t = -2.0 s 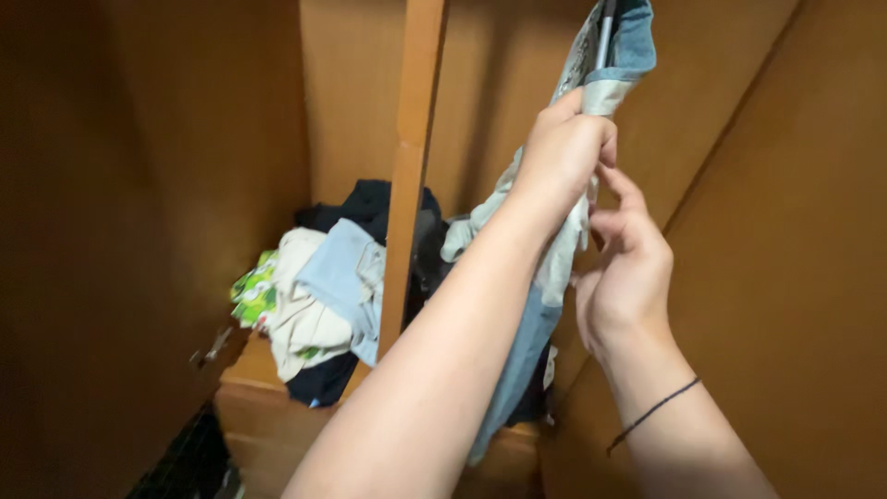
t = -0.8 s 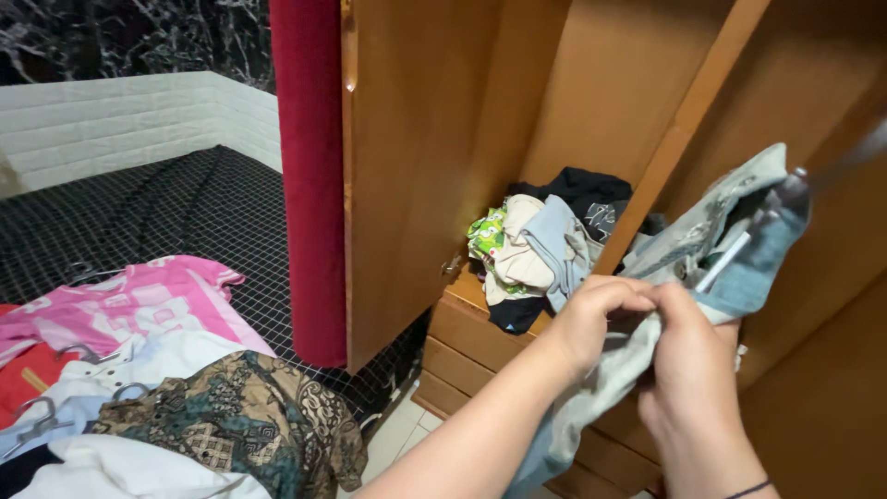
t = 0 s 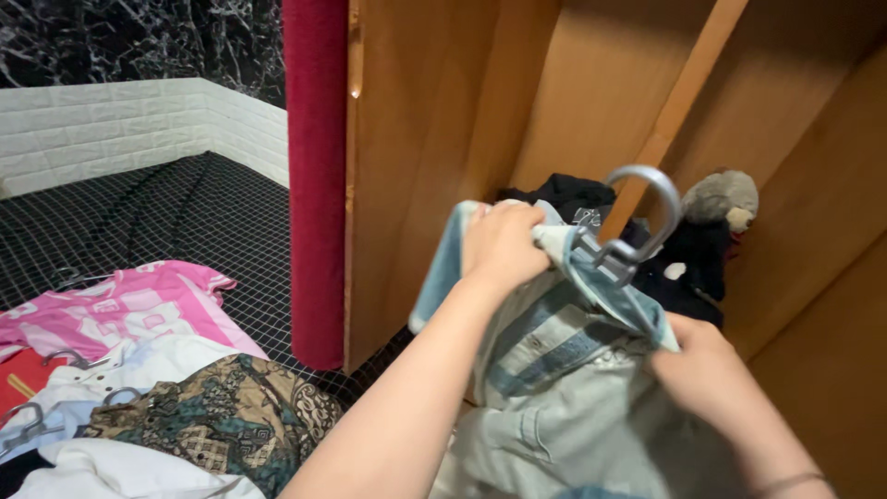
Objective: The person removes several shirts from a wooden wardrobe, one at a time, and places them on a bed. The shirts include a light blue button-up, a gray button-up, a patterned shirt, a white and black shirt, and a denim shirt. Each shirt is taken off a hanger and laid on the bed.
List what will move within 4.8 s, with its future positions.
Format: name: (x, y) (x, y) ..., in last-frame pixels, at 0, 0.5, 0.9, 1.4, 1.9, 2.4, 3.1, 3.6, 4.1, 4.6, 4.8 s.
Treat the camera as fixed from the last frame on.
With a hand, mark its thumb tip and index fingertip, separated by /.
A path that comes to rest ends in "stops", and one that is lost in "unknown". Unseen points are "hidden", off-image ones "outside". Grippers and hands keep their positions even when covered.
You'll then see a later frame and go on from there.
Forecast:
pale green and blue shirt on a gray hanger: (568, 395) (529, 398) (379, 396) outside outside outside outside outside hidden hidden hidden
left hand: (543, 251)/(543, 234) (499, 270)/(498, 253) (280, 299)/(287, 284) outside unknown
right hand: (653, 357)/(631, 330) (621, 300)/(625, 282) (432, 272)/(431, 248) (110, 338)/(103, 310) outside outside outside outside unknown

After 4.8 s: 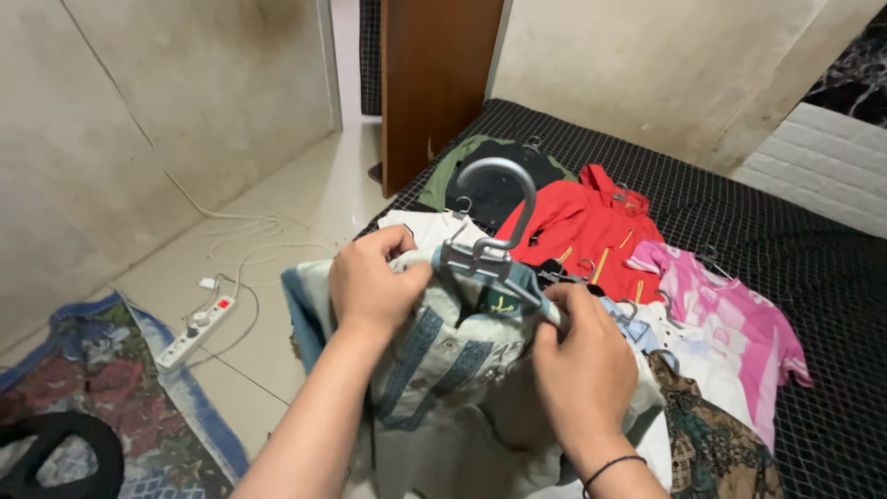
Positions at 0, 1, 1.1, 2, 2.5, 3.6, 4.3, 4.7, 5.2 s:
pale green and blue shirt on a gray hanger: (464, 402) (400, 283) (397, 277) (389, 251) (403, 255) (406, 276) stops
left hand: (416, 264)/(406, 259) (360, 170)/(352, 172) (361, 163)/(353, 166) (366, 152)/(370, 152) (383, 175)/(377, 158) (432, 152)/(434, 110) (465, 164)/(464, 89) (521, 291)/(530, 198) (619, 439)/(654, 327)
right hand: (548, 321)/(550, 300) (449, 194)/(450, 183) (447, 190)/(448, 179) (420, 176)/(428, 170) (435, 200)/(442, 191) (481, 173)/(510, 156) (511, 196)/(545, 160) (587, 342)/(639, 306) outside

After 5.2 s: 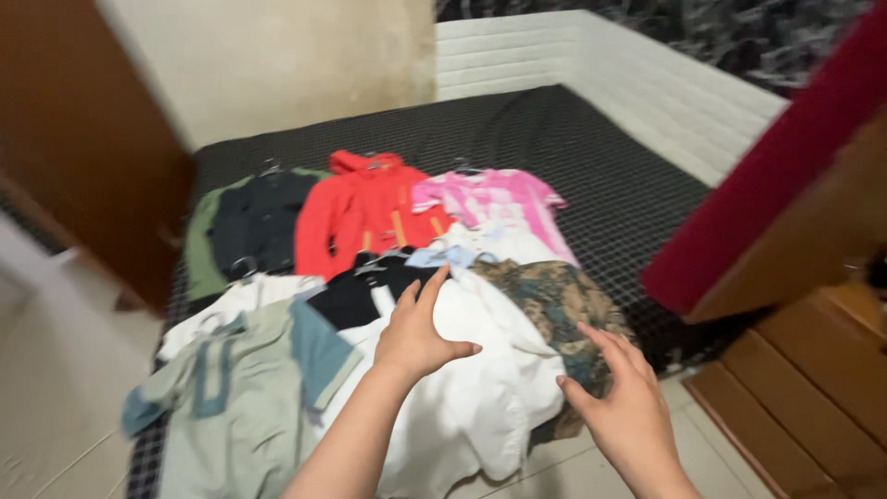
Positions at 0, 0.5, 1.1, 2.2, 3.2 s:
left hand: (476, 357)/(443, 266) (703, 359)/(709, 239) outside outside (404, 346)/(365, 247)
right hand: (561, 379)/(582, 324) (851, 432)/outside outside outside (481, 358)/(497, 297)

